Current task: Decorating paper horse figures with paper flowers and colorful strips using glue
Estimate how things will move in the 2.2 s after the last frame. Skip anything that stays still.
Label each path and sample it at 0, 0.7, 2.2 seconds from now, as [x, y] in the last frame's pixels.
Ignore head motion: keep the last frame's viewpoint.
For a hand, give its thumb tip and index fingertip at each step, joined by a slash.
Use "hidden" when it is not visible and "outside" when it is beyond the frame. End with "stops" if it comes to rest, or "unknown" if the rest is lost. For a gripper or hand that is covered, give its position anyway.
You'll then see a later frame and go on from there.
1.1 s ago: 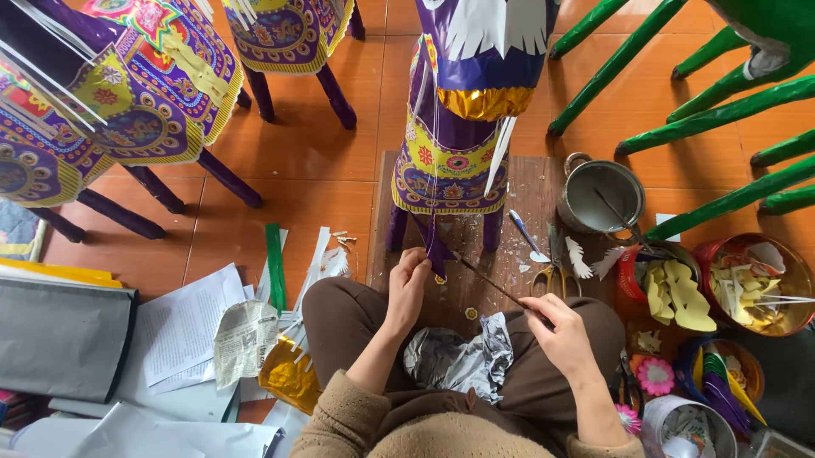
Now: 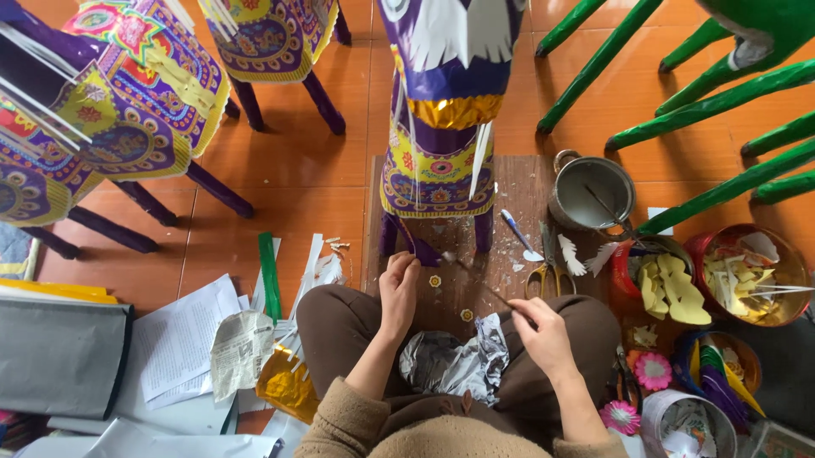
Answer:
purple paper horse ear: [416, 244] [446, 249] outside
left hand: [415, 265]/[423, 264] [449, 271]/[451, 275] outside
right hand: [511, 317]/[504, 307] [587, 234]/[590, 218] outside

